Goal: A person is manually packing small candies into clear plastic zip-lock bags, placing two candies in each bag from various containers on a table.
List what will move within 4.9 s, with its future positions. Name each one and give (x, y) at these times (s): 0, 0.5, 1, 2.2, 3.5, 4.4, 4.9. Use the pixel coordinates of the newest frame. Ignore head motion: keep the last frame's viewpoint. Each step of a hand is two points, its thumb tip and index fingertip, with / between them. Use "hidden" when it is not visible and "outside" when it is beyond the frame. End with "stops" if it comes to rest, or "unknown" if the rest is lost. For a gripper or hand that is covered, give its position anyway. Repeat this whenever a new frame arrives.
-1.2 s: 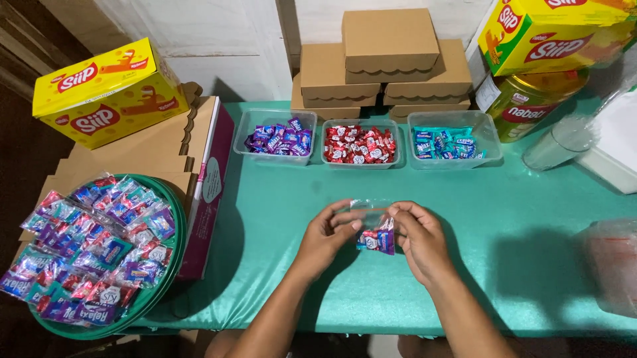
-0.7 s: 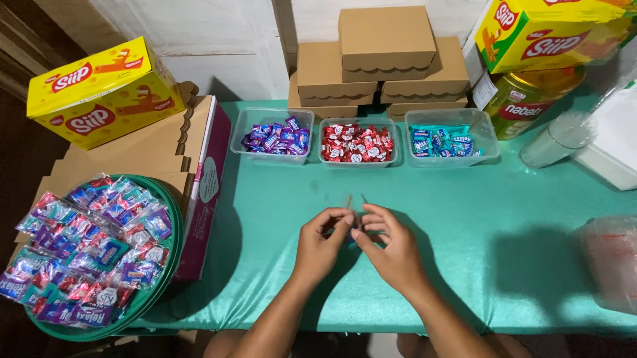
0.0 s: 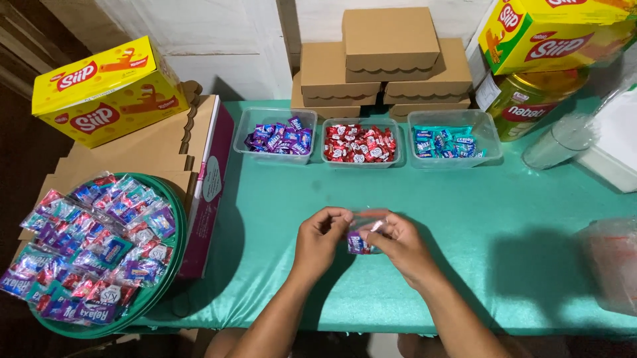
clear zip-lock bag of candies: (364, 236) (366, 240) (370, 233) (364, 231) (374, 219) (364, 219) (366, 215)
left hand: (349, 219)/(352, 217) (355, 224)/(359, 225) (355, 223)/(356, 214) (346, 221)/(355, 214) (362, 230)/(362, 218) (356, 219)/(359, 213) (352, 221)/(354, 214)
right hand: (360, 236)/(360, 216) (365, 227)/(365, 223) (380, 215)/(379, 214) (372, 224)/(369, 216) (383, 218)/(393, 204) (373, 223)/(376, 210) (377, 221)/(380, 210)

